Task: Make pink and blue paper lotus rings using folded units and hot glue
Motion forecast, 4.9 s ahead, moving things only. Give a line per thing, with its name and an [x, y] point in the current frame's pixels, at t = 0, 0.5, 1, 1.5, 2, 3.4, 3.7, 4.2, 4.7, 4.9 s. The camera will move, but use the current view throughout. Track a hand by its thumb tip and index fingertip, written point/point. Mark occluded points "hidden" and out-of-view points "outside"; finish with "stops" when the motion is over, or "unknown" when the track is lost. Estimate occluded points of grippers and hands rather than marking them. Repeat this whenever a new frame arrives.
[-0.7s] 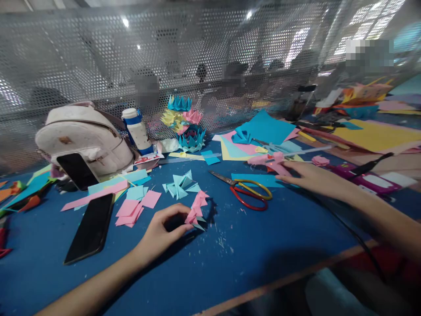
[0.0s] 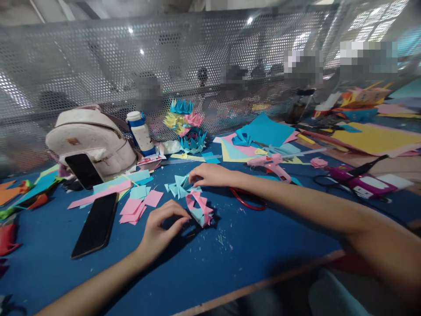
pink and blue paper lotus ring: [199, 209] [201, 209] [206, 211] [209, 215] [199, 201] [200, 212] [199, 213] [201, 215] [202, 218] [202, 219]
light blue folded paper unit: hidden [195, 189] [207, 185] [212, 184] [225, 199] [207, 225] [207, 225] [209, 226] stops
left hand: [188, 216]/[191, 220] [209, 229]/[194, 223] [204, 226]/[204, 224] [211, 238]/[211, 229] [201, 213]/[199, 214] [199, 222]/[195, 222] [199, 224]/[195, 222] [200, 229]/[199, 230] [201, 234]/[205, 232] [201, 235]/[207, 234]
right hand: [195, 186]/[192, 185] [199, 192]/[197, 191] [207, 183]/[204, 184] [213, 179]/[212, 180] [230, 190]/[225, 191] [214, 216]/[214, 217] [213, 220]/[213, 221] [215, 224]/[214, 225] stops

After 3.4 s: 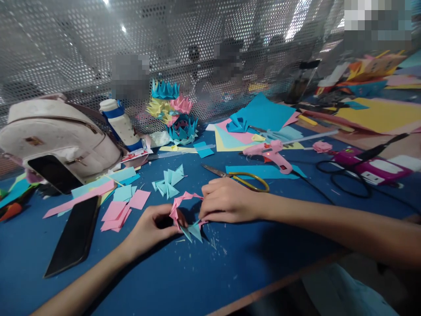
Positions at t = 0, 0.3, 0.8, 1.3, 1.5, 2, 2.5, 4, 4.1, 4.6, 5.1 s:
pink and blue paper lotus ring: [188, 215] [187, 216] [189, 219] [190, 222] [191, 223] [192, 222] [193, 221] [184, 201] [184, 200] [183, 199] [200, 233]
light blue folded paper unit: [196, 230] [196, 230] [198, 231] [200, 230] [200, 228] [204, 227] [207, 227] hidden hidden hidden hidden
left hand: [187, 228]/[183, 226] [186, 229]/[183, 227] [188, 235]/[187, 237] [190, 241]/[194, 238] [189, 242]/[196, 241] [191, 242]/[197, 237] [190, 241]/[199, 236] [183, 204]/[180, 210] [183, 205]/[180, 210] [182, 207]/[178, 212] [187, 250]/[193, 248]
right hand: [203, 220]/[204, 219] [202, 223]/[203, 224] [204, 229]/[204, 229] [207, 230]/[207, 229] [206, 230]/[207, 228] [209, 235]/[209, 227] [208, 213]/[208, 215] [200, 211]/[202, 212] [199, 210]/[202, 211] [199, 207]/[201, 208] [205, 217]/[206, 218]

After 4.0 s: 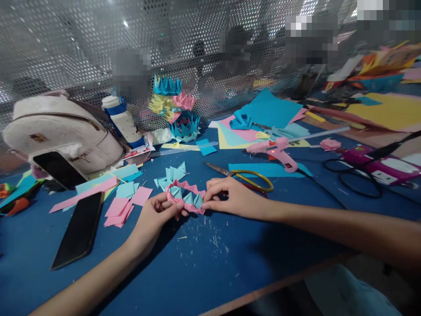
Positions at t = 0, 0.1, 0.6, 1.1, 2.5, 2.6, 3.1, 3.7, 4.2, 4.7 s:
pink and blue paper lotus ring: [186, 198] [186, 198] [186, 197] [202, 231] [205, 230] [204, 230] [201, 226] stops
left hand: [185, 202]/[182, 208] [185, 202]/[182, 208] [184, 205]/[180, 210] [189, 247]/[195, 246] [190, 240]/[195, 238] [190, 239]/[195, 238] [189, 236]/[192, 239] [188, 237]/[194, 237] [187, 243]/[195, 241] [188, 243]/[192, 245]
right hand: [202, 209]/[204, 209] [201, 208]/[205, 209] [202, 205]/[203, 206] [207, 215]/[208, 216] [214, 209]/[219, 212] [208, 207]/[219, 211] [205, 213]/[218, 216] [207, 217]/[218, 220] [238, 184]/[250, 180] unknown

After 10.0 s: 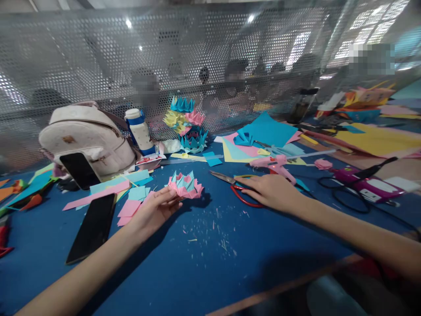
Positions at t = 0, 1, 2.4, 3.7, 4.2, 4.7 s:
pink and blue paper lotus ring: [185, 186] [192, 193] [202, 215] [204, 216] [200, 208] [197, 201]
pink hot glue gun: [273, 164] [273, 164] [273, 164] [273, 164] [273, 164] [246, 189]
left hand: [177, 190]/[174, 192] [187, 198]/[186, 197] [187, 210]/[192, 216] [201, 230]/[202, 231] [195, 222]/[197, 225] [190, 211]/[192, 213]

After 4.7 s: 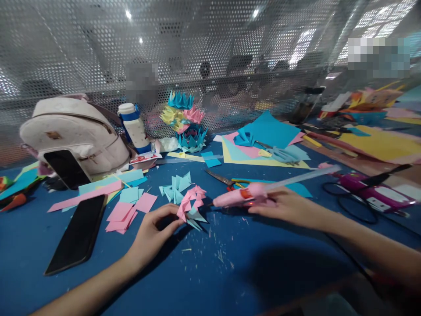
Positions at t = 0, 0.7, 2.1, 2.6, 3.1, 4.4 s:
pink hot glue gun: [246, 196] [225, 196] [227, 202] [226, 202] [223, 202] [227, 198]
right hand: [248, 208]/[243, 202] [227, 206]/[228, 210] [228, 211]/[226, 208] [229, 210]/[222, 204] [226, 210]/[217, 205] [229, 209]/[222, 202]

